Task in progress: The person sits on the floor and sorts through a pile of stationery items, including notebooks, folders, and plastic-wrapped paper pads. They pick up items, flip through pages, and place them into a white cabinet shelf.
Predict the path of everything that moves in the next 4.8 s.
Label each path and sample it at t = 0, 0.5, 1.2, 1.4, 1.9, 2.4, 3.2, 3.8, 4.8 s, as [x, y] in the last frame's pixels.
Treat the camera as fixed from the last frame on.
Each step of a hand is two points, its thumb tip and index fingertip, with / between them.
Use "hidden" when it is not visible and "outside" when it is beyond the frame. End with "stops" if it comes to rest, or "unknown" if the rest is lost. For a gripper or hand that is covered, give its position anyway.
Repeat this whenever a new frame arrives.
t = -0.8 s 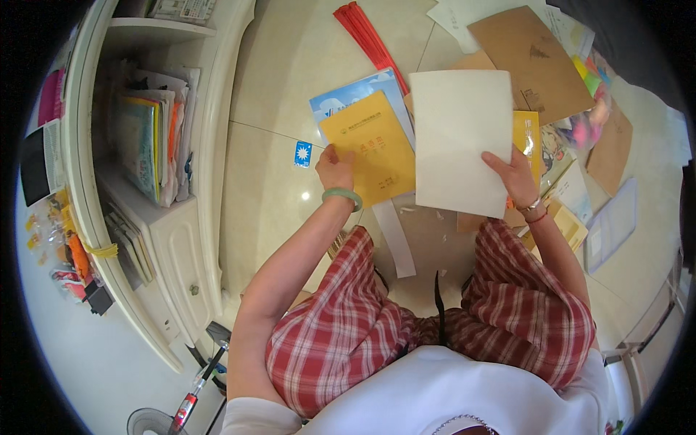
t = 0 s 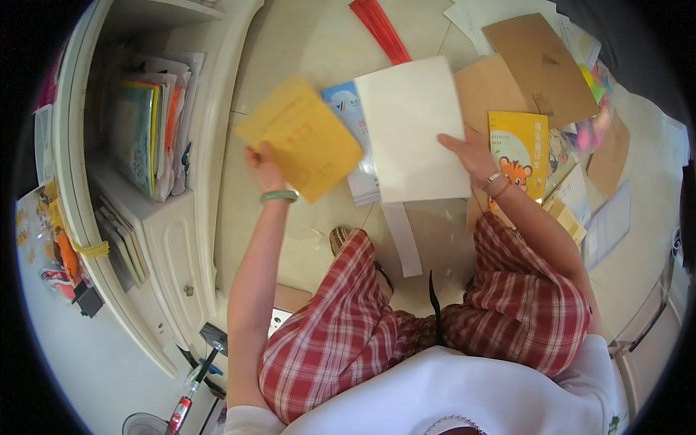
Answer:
small yellow notebook: [299, 138] [371, 140] [381, 133] stops
white notebook: [413, 130] [410, 114] [428, 93] stops
tan kraft-paper notebook: [609, 154] [609, 154] [609, 154] [609, 146] [655, 157] [492, 138] [484, 141] [484, 180] [517, 89]
large yellow notebook: hidden hidden hidden hidden [617, 173] [617, 173] [629, 164] [454, 123] [461, 99]
white and pale blue notebook: [573, 194] [573, 194] [573, 194] [573, 194] [573, 194] [573, 194] [573, 194] [573, 194] [507, 183]
left hand: [267, 140]/[268, 137] [335, 128]/[333, 122] [418, 121]/[417, 89] [461, 125]/[463, 105] [530, 152]/[523, 120] [455, 155]/[444, 132] [451, 137]/[417, 98] [434, 137]/[427, 121] [489, 176]/[491, 154]
right hand: [442, 137]/[440, 132] [418, 128]/[418, 123] [579, 157]/[597, 158] [583, 153]/[594, 152] [634, 198]/[641, 181] [575, 153]/[580, 143] [628, 199]/[634, 187] [533, 178]/[542, 162] [480, 228]/[476, 219]

